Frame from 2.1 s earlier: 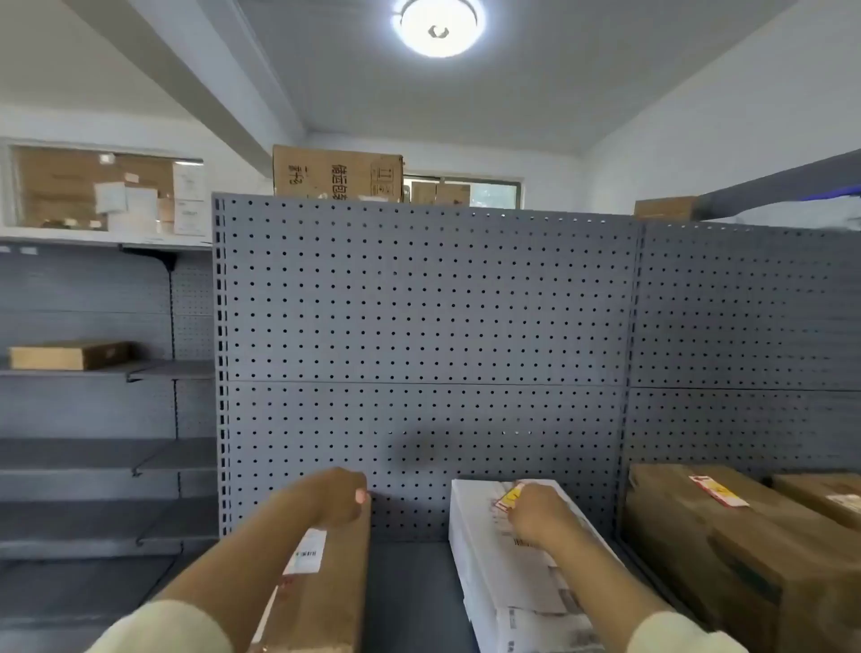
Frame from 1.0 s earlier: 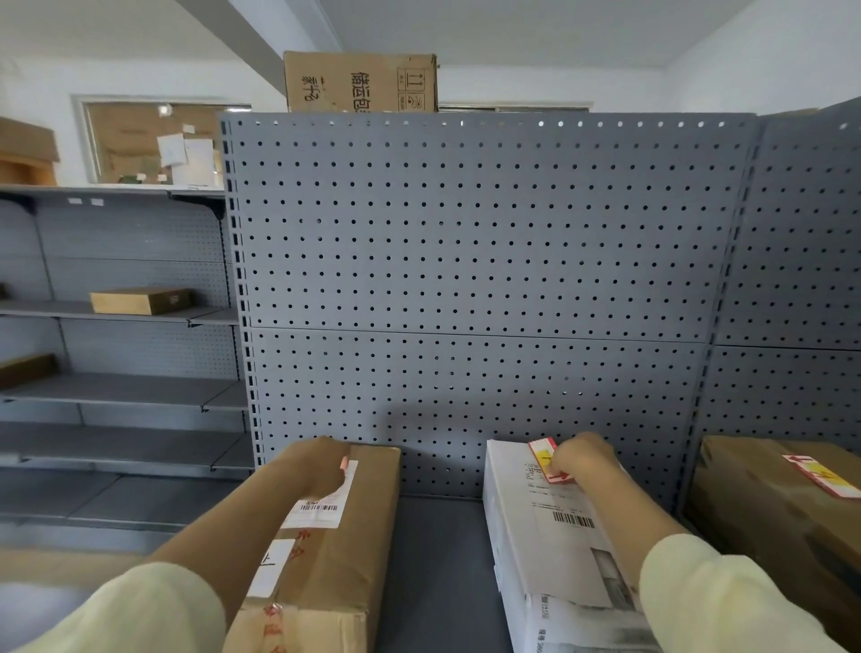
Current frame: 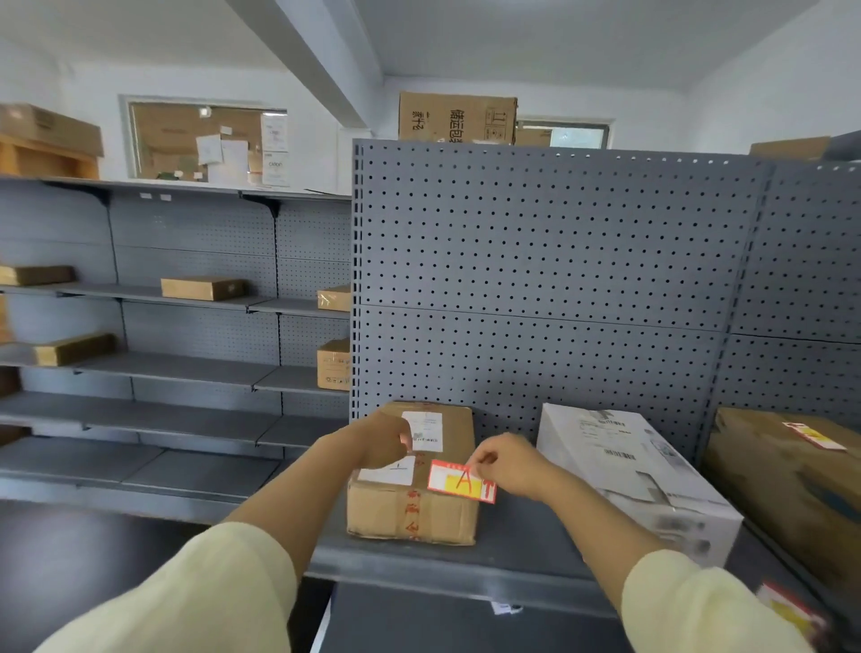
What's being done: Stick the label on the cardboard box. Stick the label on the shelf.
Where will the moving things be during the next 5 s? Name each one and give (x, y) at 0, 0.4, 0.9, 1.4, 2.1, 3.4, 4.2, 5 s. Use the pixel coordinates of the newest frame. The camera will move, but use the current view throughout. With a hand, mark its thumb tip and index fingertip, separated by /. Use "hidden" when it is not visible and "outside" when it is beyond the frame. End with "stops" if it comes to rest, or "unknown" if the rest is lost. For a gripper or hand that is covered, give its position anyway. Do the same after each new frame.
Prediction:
red and yellow label A: (461, 482) (430, 544) (423, 546) (423, 548) (409, 566) hidden (415, 563) (415, 563)
left hand: (400, 443)/(409, 444) (375, 505)/(387, 509) (355, 542)/(384, 540) (355, 558)/(382, 551) (355, 557)/(379, 556) (493, 554)/(513, 553) (734, 559)/(746, 564) (783, 433)/(788, 439)
right hand: (479, 467)/(468, 474) (451, 525)/(441, 539) (446, 531)/(432, 540) (453, 532)/(431, 537) (448, 550)/(424, 547) (544, 576)/(550, 557) (853, 598)/(833, 587) outside

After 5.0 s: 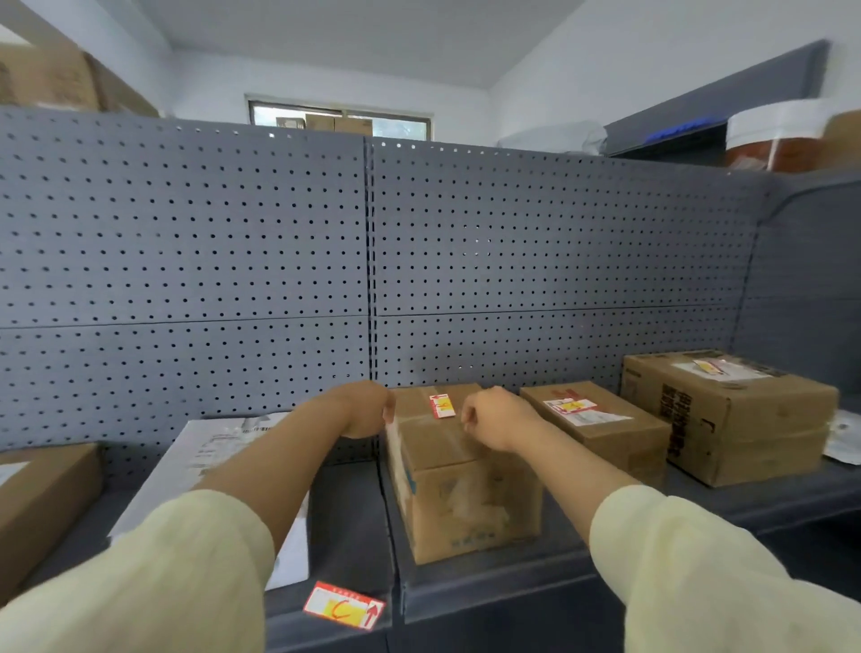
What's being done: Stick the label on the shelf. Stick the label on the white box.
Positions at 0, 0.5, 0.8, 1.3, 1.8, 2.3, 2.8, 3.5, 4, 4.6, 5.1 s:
red and yellow label B: (441, 405) (441, 405) (442, 411) (444, 399) (420, 399) (371, 444) (254, 593) (199, 607) (213, 629) stops
left hand: (369, 415)/(388, 418) (362, 403)/(378, 407) (358, 396)/(375, 399) (361, 392)/(373, 394) (348, 410)/(362, 411) (291, 454)/(310, 450) (164, 617)/(200, 608) outside/(186, 629) outside/(177, 644) outside/(165, 638) (207, 603)/(248, 584)
right hand: (470, 418)/(466, 425) (462, 404)/(443, 397) (447, 398)/(425, 398) (450, 383)/(442, 388) (431, 392)/(425, 392) (386, 429)/(378, 430) (286, 569)/(270, 579) (226, 593)/(217, 596) (245, 599)/(229, 614) (259, 575)/(247, 577) (366, 577)/(360, 573)

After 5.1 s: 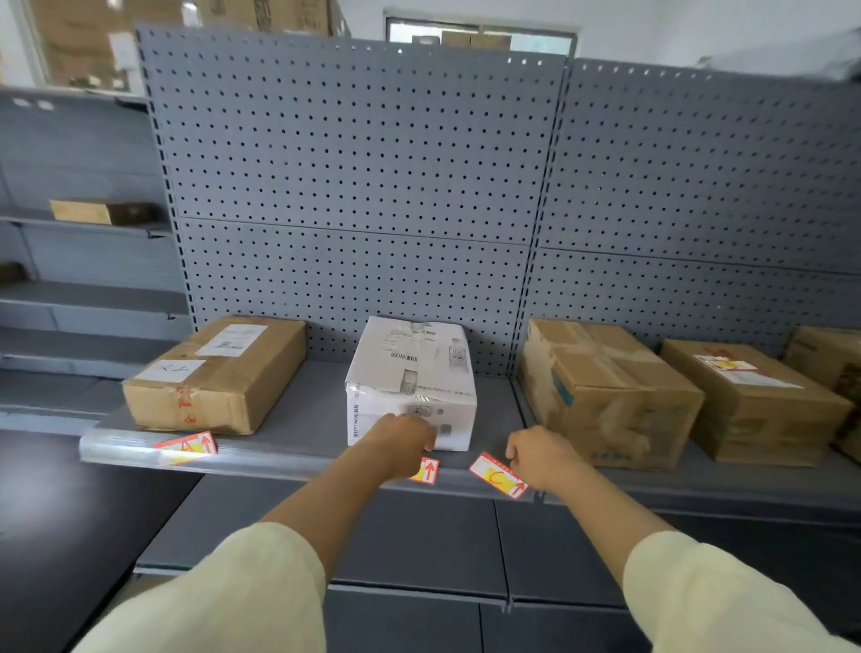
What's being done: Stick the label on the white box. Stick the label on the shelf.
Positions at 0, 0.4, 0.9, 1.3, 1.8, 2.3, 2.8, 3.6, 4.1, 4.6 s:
red and yellow label C: (498, 475) (498, 474) (495, 471) (534, 459) (625, 490) (615, 476) (596, 486) (597, 491) (597, 491) hidden
left hand: (409, 443)/(432, 440) (434, 459)/(448, 450) (439, 467)/(451, 462) (467, 460)/(479, 458) (546, 486)/(558, 480) (586, 483)/(592, 477) (581, 487)/(593, 487) (624, 473)/(635, 472) (737, 436)/(739, 439) (821, 426)/(820, 429)
right hand: (522, 458)/(512, 455) (521, 464)/(515, 460) (519, 458)/(508, 454) (554, 451)/(539, 446) (652, 481)/(632, 477) (651, 461)/(634, 464) (639, 471)/(621, 475) (708, 480)/(683, 477) (840, 489)/(809, 482) outside

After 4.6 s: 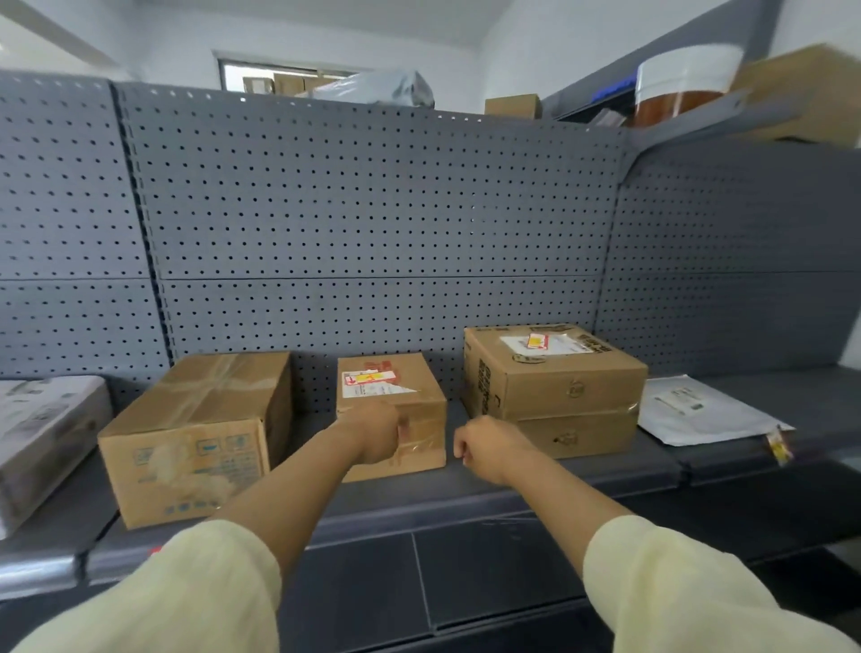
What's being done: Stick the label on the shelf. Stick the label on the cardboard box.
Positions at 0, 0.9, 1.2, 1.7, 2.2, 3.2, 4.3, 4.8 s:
red and yellow label D: (537, 341) (537, 341) (537, 341) (530, 339) (525, 338) (498, 330) (413, 450) (405, 488)
left hand: (383, 432)/(402, 434) (468, 345)/(475, 350) (481, 324)/(488, 327) (479, 326)/(480, 333) (476, 328)/(475, 336) (456, 340)/(458, 347) (374, 443)/(378, 446) (367, 499)/(384, 499)
right hand: (474, 451)/(462, 455) (522, 345)/(511, 348) (530, 339)/(544, 340) (529, 343)/(540, 346) (529, 344)/(544, 335) (510, 324)/(506, 327) (425, 434)/(419, 437) (417, 471)/(412, 475)

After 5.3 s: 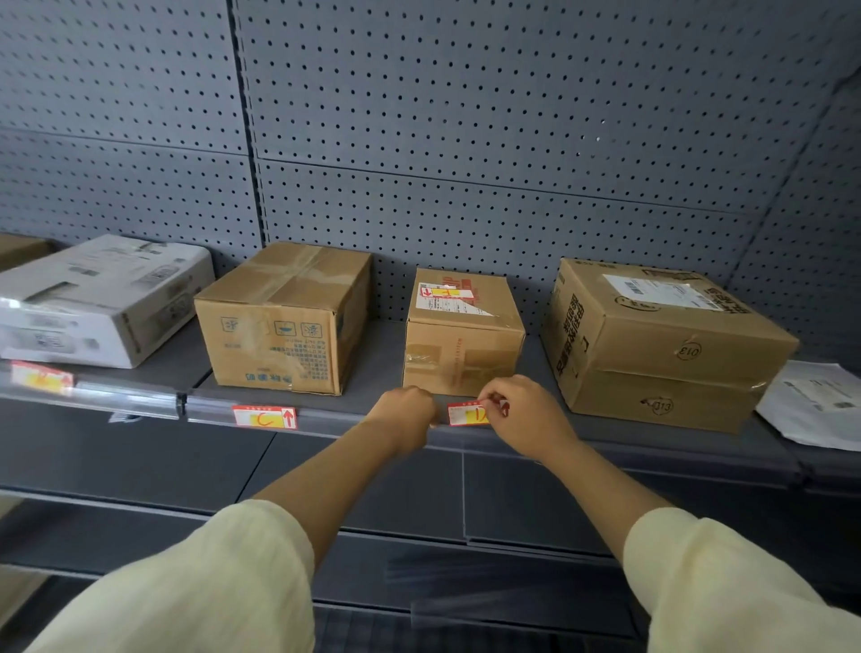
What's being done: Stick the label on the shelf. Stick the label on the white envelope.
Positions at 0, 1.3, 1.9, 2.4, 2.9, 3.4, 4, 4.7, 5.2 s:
red and yellow label D: (472, 413) (462, 428) stops
red and yellow label E: outside outside outside outside outside outside outside outside (809, 432)
left hand: (415, 422)/(439, 415) (416, 386)/(431, 386) (438, 284)/(453, 285) (667, 275)/(682, 276) outside outside outside (845, 387)/(839, 390) (792, 401)/(790, 409)
right hand: (487, 401)/(481, 402) (464, 394)/(461, 389) (521, 320)/(516, 321) (715, 310)/(702, 310) outside outside outside outside (820, 414)/(798, 413)

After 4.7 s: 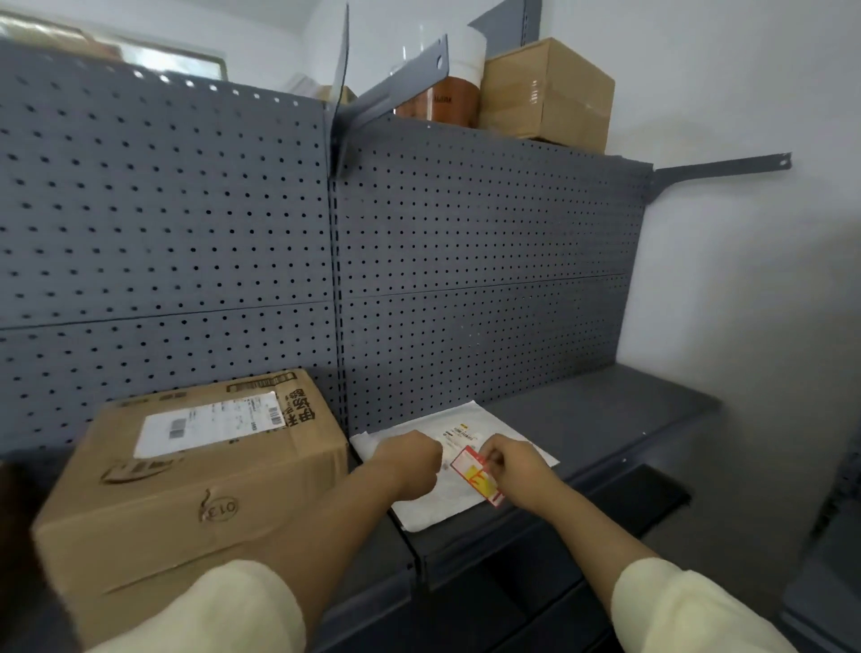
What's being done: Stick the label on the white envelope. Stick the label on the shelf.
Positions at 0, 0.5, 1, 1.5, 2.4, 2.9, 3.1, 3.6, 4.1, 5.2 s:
red and yellow label E: (478, 475) (388, 543) (380, 564) (358, 577) (255, 624) (253, 621) (255, 631) (243, 633) outside hidden
left hand: (423, 462)/(429, 461) (349, 525)/(362, 526) (340, 529)/(338, 522) (315, 544)/(328, 529) outside outside outside/(232, 652) outside outside outside
right hand: (496, 463)/(482, 463) (396, 514)/(374, 525) (396, 541)/(380, 544) (369, 553)/(360, 552) (269, 599)/(258, 602) (268, 598)/(259, 601) (268, 604)/(260, 609) (255, 612)/(247, 613) (263, 623)/(243, 622) outside

